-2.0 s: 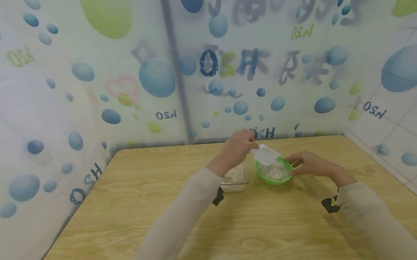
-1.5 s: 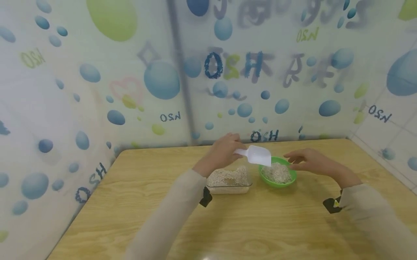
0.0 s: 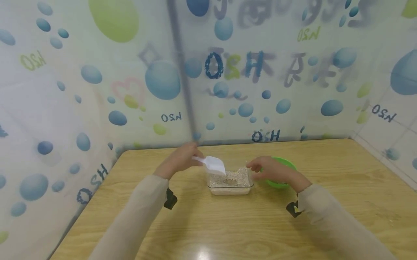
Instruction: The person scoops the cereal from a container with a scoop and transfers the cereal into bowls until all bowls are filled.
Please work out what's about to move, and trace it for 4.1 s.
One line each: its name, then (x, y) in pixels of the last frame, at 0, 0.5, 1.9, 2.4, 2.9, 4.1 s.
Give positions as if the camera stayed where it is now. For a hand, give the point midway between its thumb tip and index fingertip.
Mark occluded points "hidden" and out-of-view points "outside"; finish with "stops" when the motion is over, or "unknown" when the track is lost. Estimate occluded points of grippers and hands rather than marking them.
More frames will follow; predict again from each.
white plastic scoop: (214, 165) (215, 167) (232, 177) (231, 178) (233, 177) (233, 166)
left hand: (199, 162) (205, 161) (220, 174) (220, 177) (219, 176) (218, 167)

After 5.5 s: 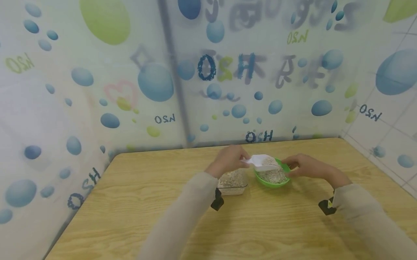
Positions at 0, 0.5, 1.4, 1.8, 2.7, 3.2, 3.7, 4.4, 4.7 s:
white plastic scoop: (263, 162) (267, 165) (268, 169) (267, 168) (261, 165) (258, 159) (249, 152) (217, 164) (217, 170)
left hand: (247, 163) (252, 165) (254, 163) (252, 160) (247, 153) (244, 152) (234, 156) (202, 163) (202, 168)
right hand: (280, 169) (280, 170) (280, 170) (280, 169) (280, 169) (280, 169) (270, 166) (240, 171) (239, 173)

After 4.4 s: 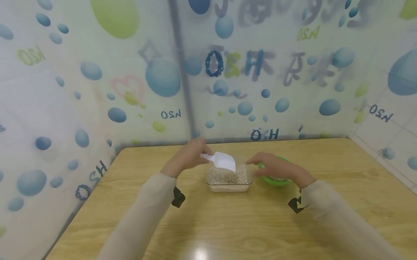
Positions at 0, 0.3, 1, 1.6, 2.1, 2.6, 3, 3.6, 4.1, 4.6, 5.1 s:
white plastic scoop: (223, 161) (222, 167) (217, 172) (226, 176) (231, 176) (232, 175) (233, 175) (232, 172) (230, 169) (233, 164) (245, 160)
left hand: (208, 160) (208, 164) (205, 165) (214, 173) (218, 174) (216, 176) (218, 176) (213, 171) (212, 172) (215, 167) (225, 161)
right hand: (246, 168) (244, 171) (245, 171) (244, 172) (244, 173) (246, 172) (246, 172) (246, 172) (246, 172) (251, 166) (270, 162)

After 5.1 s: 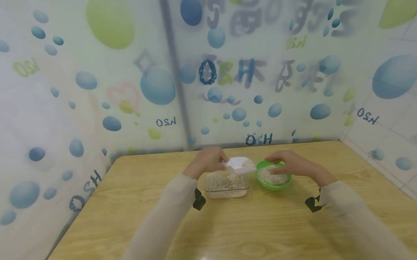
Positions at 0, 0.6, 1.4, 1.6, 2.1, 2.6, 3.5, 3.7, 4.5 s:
white plastic scoop: (240, 165) (250, 162) (256, 161) (258, 161) (261, 162) (264, 160) stops
left hand: (220, 166) (231, 164) (240, 163) (243, 161) (245, 161) (249, 156) (248, 150) stops
right hand: (264, 165) (277, 168) (281, 171) stops

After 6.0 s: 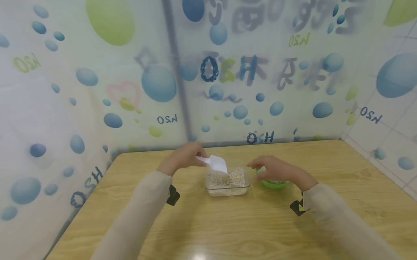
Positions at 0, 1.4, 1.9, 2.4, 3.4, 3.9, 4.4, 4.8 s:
white plastic scoop: (216, 163) (209, 169) (212, 171) (222, 174) (229, 174) (228, 171) (226, 167) (232, 162)
left hand: (203, 164) (204, 160) (205, 163) (210, 171) (213, 176) (214, 171) (211, 168) (217, 163)
right hand: (247, 172) (241, 174) (242, 174) (245, 178) (241, 175) (242, 174) (244, 171) (257, 163)

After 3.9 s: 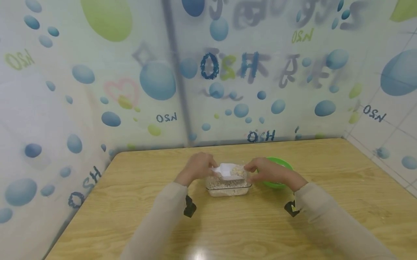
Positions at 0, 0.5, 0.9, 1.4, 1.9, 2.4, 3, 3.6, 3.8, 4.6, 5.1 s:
white plastic scoop: (229, 171) (227, 167) (233, 162) (248, 157) (258, 157) (260, 156) (260, 159) (261, 161) (262, 159) (244, 154) (222, 170)
left hand: (214, 171) (212, 168) (218, 163) (233, 158) (243, 156) (247, 153) (247, 153) (250, 154) (249, 152) (227, 156) (207, 171)
right hand: (243, 174) (245, 171) (259, 163) (277, 164) (282, 168) stops

